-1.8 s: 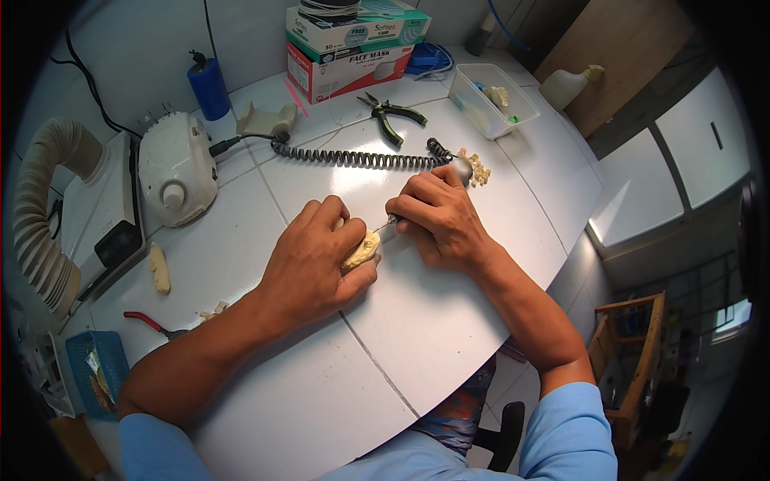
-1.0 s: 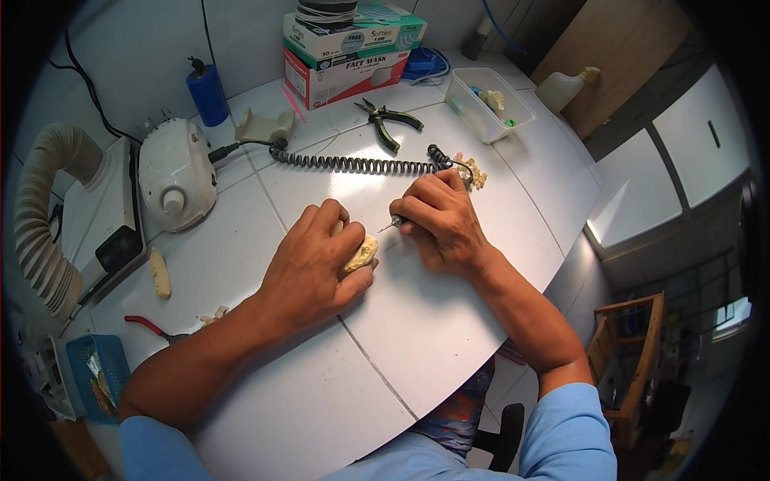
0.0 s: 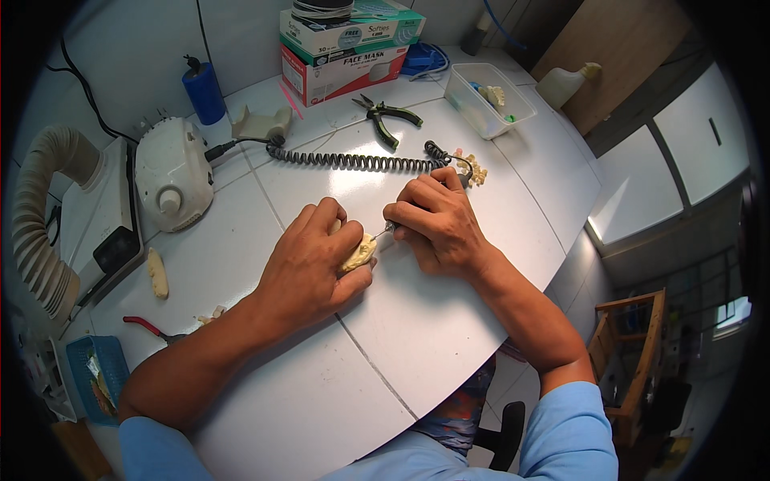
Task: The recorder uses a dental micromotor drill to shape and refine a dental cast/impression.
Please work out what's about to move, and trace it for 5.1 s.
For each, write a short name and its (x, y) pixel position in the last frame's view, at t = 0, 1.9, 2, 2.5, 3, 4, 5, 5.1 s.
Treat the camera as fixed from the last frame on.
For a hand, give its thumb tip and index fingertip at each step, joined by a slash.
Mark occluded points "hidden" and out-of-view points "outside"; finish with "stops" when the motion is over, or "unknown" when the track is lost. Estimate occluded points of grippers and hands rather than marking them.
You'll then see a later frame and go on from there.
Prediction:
yellow dental cast: (357, 249) (358, 250) (358, 249) (356, 248) (346, 236) (333, 238) stops
micromotor drill handpiece with coiled cord: (425, 203) (425, 202) (425, 202) (428, 205) (430, 201) (401, 164) (408, 205) (408, 206)
left hand: (365, 270)/(347, 249) (366, 269)/(348, 248) (366, 269)/(348, 248) (366, 269)/(348, 246) (375, 259)/(347, 231) (371, 268)/(321, 206) (369, 269)/(325, 212) (369, 270)/(328, 212)
right hand: (394, 230)/(392, 222) (393, 228)/(392, 220) (394, 229)/(393, 221) (395, 233)/(395, 224) (400, 226)/(398, 213) (369, 189)/(371, 175) (365, 244)/(357, 213) (365, 242)/(357, 213)

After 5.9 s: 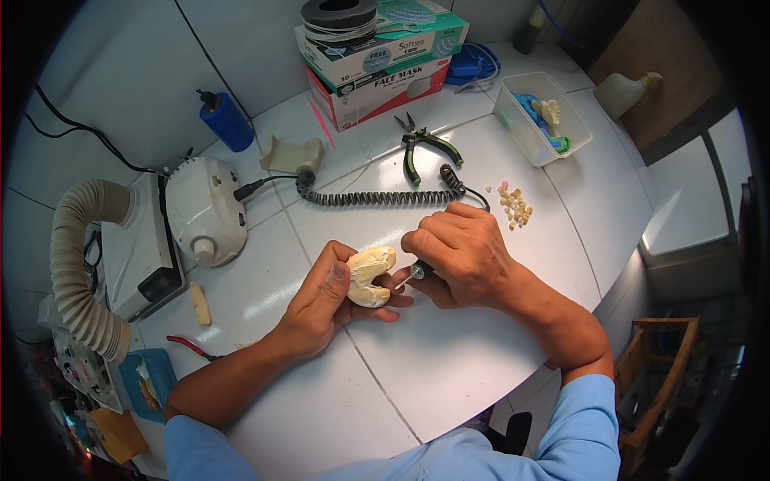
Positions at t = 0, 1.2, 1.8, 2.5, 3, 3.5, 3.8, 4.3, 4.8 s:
yellow dental cast: (369, 277) (373, 285) (376, 292) (379, 292) (374, 290) (363, 291) stops
micromotor drill handpiece with coiled cord: (448, 249) (463, 250) (453, 263) (448, 252) (448, 249) (447, 248) (450, 251) stops
left hand: (343, 262)/(374, 272) (375, 310)/(368, 284) (389, 321)/(377, 294) (391, 330)/(378, 271) (389, 327)/(378, 250) (382, 318)/(370, 252) (384, 319)/(372, 252) (381, 321)/(370, 252) (385, 317)/(369, 244)
right hand: (402, 273)/(410, 247) (400, 284)/(416, 248) (407, 288)/(390, 265) (395, 296)/(405, 259) (390, 302)/(421, 259) (384, 300)/(423, 257) (383, 297)/(424, 258) (385, 289)/(423, 259) (385, 298)/(423, 264)

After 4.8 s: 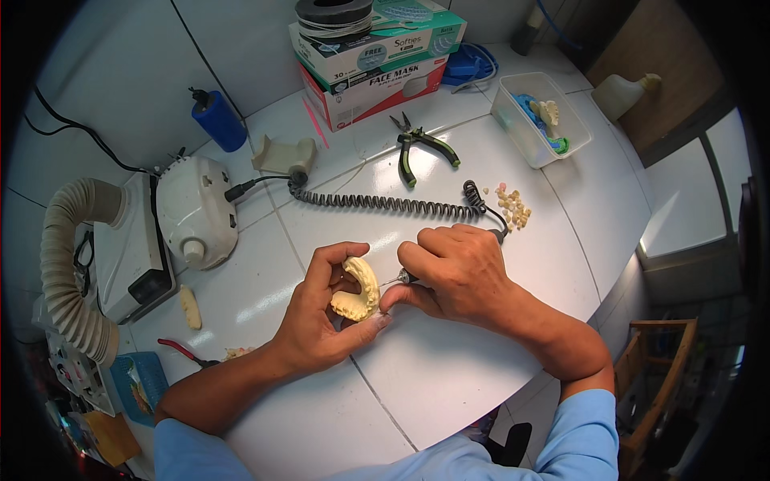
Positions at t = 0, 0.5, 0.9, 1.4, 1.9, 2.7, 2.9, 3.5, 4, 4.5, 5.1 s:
yellow dental cast: (357, 292) (358, 290) (358, 290) (365, 287) (362, 288) (360, 287) (359, 287) (360, 286) (353, 283) (344, 257) (325, 254)
micromotor drill handpiece with coiled cord: (450, 257) (450, 256) (449, 256) (453, 257) (450, 256) (448, 257) (447, 256) (448, 256) (447, 246) (435, 216) (425, 195)
left hand: (379, 322)/(364, 246) (382, 324)/(362, 245) (385, 323)/(361, 248) (392, 318)/(367, 248) (391, 319)/(365, 248) (389, 318)/(363, 248) (388, 318)/(362, 247) (388, 317)/(362, 247) (381, 311)/(361, 241) (356, 290)/(360, 216) (317, 271)/(349, 204)
right hand: (380, 302)/(420, 268) (379, 302)/(418, 266) (379, 300)/(420, 266) (385, 297)/(424, 263) (383, 297)/(423, 263) (382, 297)/(422, 267) (382, 296)/(421, 268) (383, 297)/(422, 268) (378, 290)/(419, 251) (394, 228)/(404, 215) (384, 202)/(392, 196)

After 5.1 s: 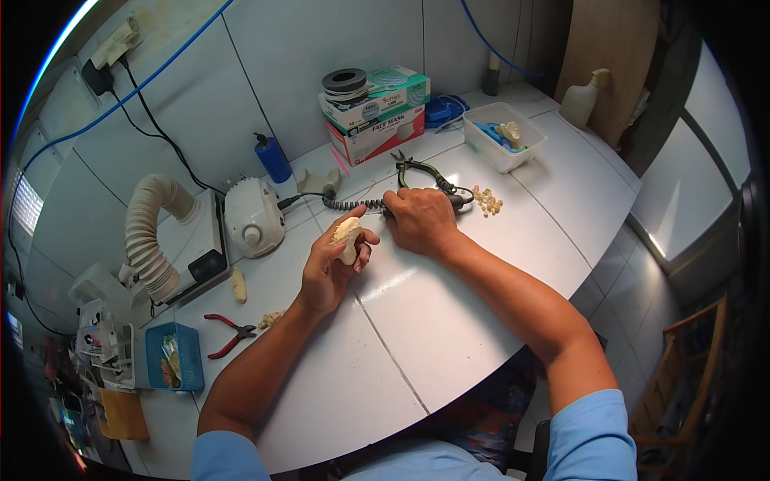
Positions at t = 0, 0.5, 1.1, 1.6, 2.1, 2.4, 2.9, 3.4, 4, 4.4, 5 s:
yellow dental cast: (348, 239) (347, 245) (354, 241) (358, 249) (357, 250) (357, 251) (361, 251) (363, 245) (374, 263) (369, 247) (368, 249)
micromotor drill handpiece with coiled cord: (421, 207) (425, 209) (430, 211) (431, 227) (432, 234) (429, 231) (433, 234) (429, 233) (426, 242) stops
left hand: (342, 244)/(364, 209) (331, 238)/(361, 216) (360, 253)/(363, 209) (373, 263)/(357, 219) (373, 264)/(360, 218) (373, 266)/(362, 221) (376, 267)/(366, 222) (368, 255)/(352, 216) (365, 257)/(369, 228) (376, 259)/(374, 238) (375, 262)/(371, 245)
right hand: (392, 215)/(397, 211) (386, 220)/(396, 208) (393, 227)/(403, 213) (393, 238)/(410, 228) (392, 251)/(409, 239) (389, 247)/(407, 236) (390, 257)/(413, 245) (399, 243)/(382, 223) (396, 257)/(376, 246) (397, 248)/(382, 234) (396, 250)/(382, 237)

